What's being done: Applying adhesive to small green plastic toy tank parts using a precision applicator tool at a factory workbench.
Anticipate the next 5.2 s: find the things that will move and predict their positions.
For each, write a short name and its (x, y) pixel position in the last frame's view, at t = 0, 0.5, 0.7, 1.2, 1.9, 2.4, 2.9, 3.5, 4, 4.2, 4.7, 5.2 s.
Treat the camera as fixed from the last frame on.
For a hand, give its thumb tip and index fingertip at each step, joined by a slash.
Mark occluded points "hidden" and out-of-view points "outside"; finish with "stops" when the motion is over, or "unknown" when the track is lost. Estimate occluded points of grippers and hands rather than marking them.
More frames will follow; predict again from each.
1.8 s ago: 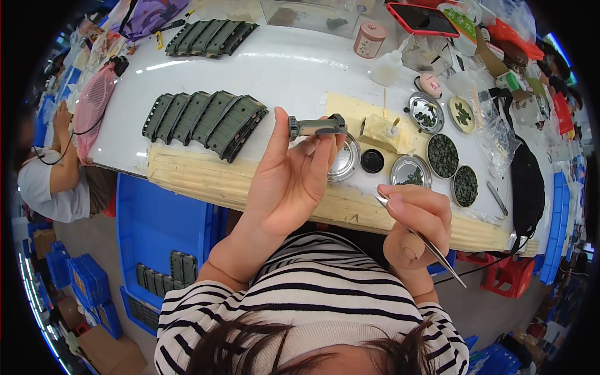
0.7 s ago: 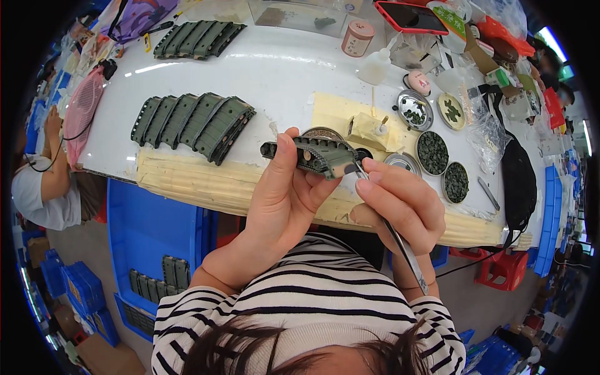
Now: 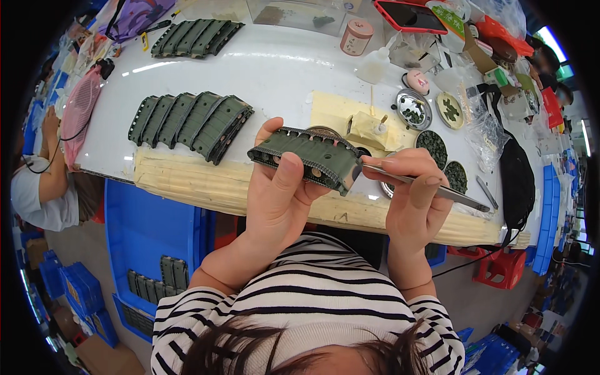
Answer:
green toy tank hull: (306, 157) (304, 159) (306, 159) (308, 162) (309, 153) (299, 151) (263, 155) (255, 174) (275, 178) (284, 173) (284, 167) (285, 169)
metal tweezers: (427, 187) (424, 187) (423, 190) (423, 200) (422, 205) (422, 203) (410, 188) (355, 155) (372, 163) (389, 166) (363, 158) (384, 163)
left hand: (282, 150)/(280, 118) (293, 155)/(274, 117) (294, 158)/(273, 117) (290, 161)/(273, 114) (262, 131)/(312, 118) (259, 130)/(312, 123) (230, 142)/(276, 116) (253, 176)/(256, 144) (268, 171)/(260, 139) (269, 158)/(284, 157) (267, 150)/(283, 157) (280, 156)/(294, 164)
right hand: (423, 174)/(381, 163) (410, 168)/(379, 162) (409, 169)/(379, 166) (412, 178)/(381, 175) (422, 202)/(381, 181) (409, 195)/(379, 176) (381, 169)/(368, 164) (328, 149)/(331, 145) (341, 151)/(335, 149) (356, 153)/(344, 150) (331, 150)/(334, 145) (357, 150)/(336, 151)

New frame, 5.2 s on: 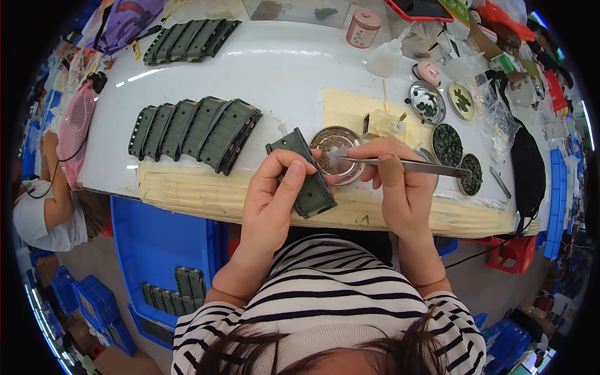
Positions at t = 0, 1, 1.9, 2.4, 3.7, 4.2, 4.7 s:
green toy tank hull: (303, 176) (336, 178) (333, 181) (301, 175) (314, 168) (313, 167) (323, 161)
metal tweezers: (408, 166) (384, 243) (439, 195) (425, 182) (416, 214) (413, 216) (433, 234)
left hand: (297, 163)/(312, 170) (327, 161)/(342, 182) (335, 178)/(327, 137) (303, 173)/(295, 140) (309, 160)/(313, 140) (307, 161)/(315, 140) (296, 148)/(323, 122)
right hand: (379, 153)/(356, 154) (347, 225)/(349, 195) (404, 179)/(397, 172) (398, 166)/(394, 164) (370, 209)/(362, 197) (366, 210)/(361, 197) (408, 244)/(390, 208)

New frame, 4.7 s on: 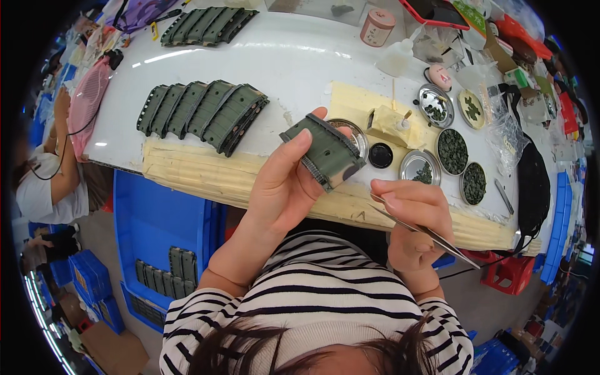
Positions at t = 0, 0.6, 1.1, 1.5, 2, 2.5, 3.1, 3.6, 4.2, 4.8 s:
green toy tank hull: (323, 151) (317, 150) (317, 150) (317, 150) (317, 150) (318, 150) (322, 151) (331, 150) (335, 159) (346, 248)
metal tweezers: (427, 232) (391, 246) (390, 247) (390, 246) (386, 243) (386, 244) (434, 231) (403, 196) (401, 197) (463, 237)
left hand: (296, 134)/(327, 113) (309, 146)/(302, 94) (309, 148)/(300, 93) (308, 145)/(303, 93) (306, 144)/(305, 96) (306, 145)/(314, 100) (281, 130)/(315, 101) (276, 131)/(342, 139) (286, 139)/(347, 148) (332, 265)/(370, 237)
right hand: (399, 240)/(385, 202) (343, 242)/(353, 203) (342, 238)/(352, 203) (341, 240)/(350, 201) (347, 230)/(344, 204) (344, 231)/(345, 202) (424, 250)/(417, 197) (356, 173)/(386, 170) (360, 166)/(385, 169) (447, 213)/(443, 197)

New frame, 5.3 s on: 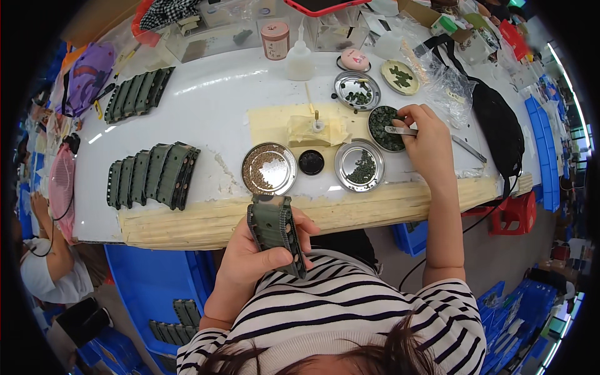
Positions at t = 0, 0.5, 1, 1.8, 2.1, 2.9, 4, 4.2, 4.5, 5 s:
green toy tank hull: (276, 232) (270, 224) (272, 213) (287, 209) (287, 210) (293, 213) (296, 214) (289, 207) (284, 215) (273, 221)
metal tweezers: (403, 131) (412, 138) (404, 192) (376, 195) (363, 213) (346, 241) (342, 243) (349, 237) (450, 175) (438, 158)
left hand: (290, 258)/(300, 215) (281, 241)/(286, 204) (291, 222)/(265, 169) (307, 226)/(290, 176) (307, 225)/(289, 176) (311, 224)/(295, 176) (314, 225)/(295, 175) (311, 221)/(290, 170) (294, 213)/(291, 177) (261, 202)/(285, 175)
right hand: (402, 124)/(404, 117) (399, 126)/(407, 126) (357, 168)/(350, 155) (319, 191)/(318, 180) (314, 189)/(312, 176) (327, 202)/(314, 179) (326, 205)/(316, 182) (320, 198)/(313, 178) (431, 138)/(427, 133) (433, 158)/(431, 145)

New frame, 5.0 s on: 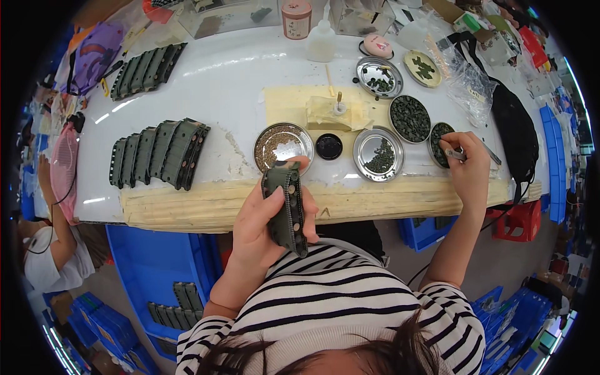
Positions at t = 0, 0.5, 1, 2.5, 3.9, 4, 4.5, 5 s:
green toy tank hull: (285, 206) (278, 214) (295, 207) (308, 207) (288, 197) (287, 195) (292, 208) (299, 212)
metal tweezers: (456, 155) (454, 153) (472, 153) (365, 235) (404, 129) (383, 122) (441, 160) (415, 169)
thin needle glue applicator: (339, 99) (339, 99) (339, 99) (339, 99) (339, 99) (339, 99) (365, 103) (324, 157)
left hand: (274, 186)/(300, 158) (263, 187)/(310, 163) (293, 198)/(305, 165) (327, 224)/(304, 157) (291, 203)/(297, 168) (286, 197)/(297, 164) (268, 171)/(308, 165) (273, 172)/(315, 173)
right hand: (451, 154)/(449, 140) (449, 148)/(450, 139) (458, 140)/(463, 142) (324, 192)/(314, 176) (374, 100)/(368, 89) (361, 100)/(357, 88) (381, 102)/(385, 90) (347, 140)/(331, 142)

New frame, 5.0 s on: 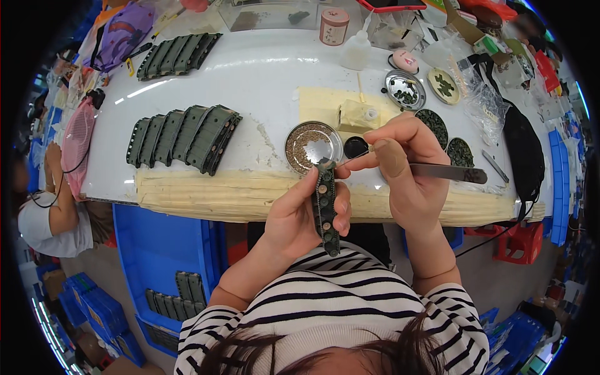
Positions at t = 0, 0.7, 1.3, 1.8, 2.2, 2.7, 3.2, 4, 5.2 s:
green toy tank hull: (326, 206) (326, 207) (323, 188) (319, 190) (321, 193) (321, 193) (329, 183) (333, 197) (335, 205)
metal tweezers: (441, 172) (438, 170) (396, 133) (441, 159) (427, 186) (425, 185) (383, 133) (399, 242) (371, 266)
thin needle glue applicator: (364, 153) (359, 152) (373, 108) (393, 114) (360, 161) (359, 159) (375, 109) (371, 107) (371, 107)
left hand: (304, 166)/(345, 170) (307, 167)/(346, 168) (312, 183)/(324, 148) (333, 202)/(325, 153) (341, 203)/(338, 154) (341, 203)/(338, 154) (306, 179)/(336, 158) (296, 176)/(344, 174) (318, 202)/(355, 188)
right hand: (385, 140)/(369, 141) (378, 143)/(368, 138) (381, 107)/(384, 103) (403, 110)/(406, 109) (371, 144)/(371, 144) (368, 144)/(368, 143) (380, 105)/(384, 104) (361, 200)/(360, 170) (337, 222)/(337, 197)

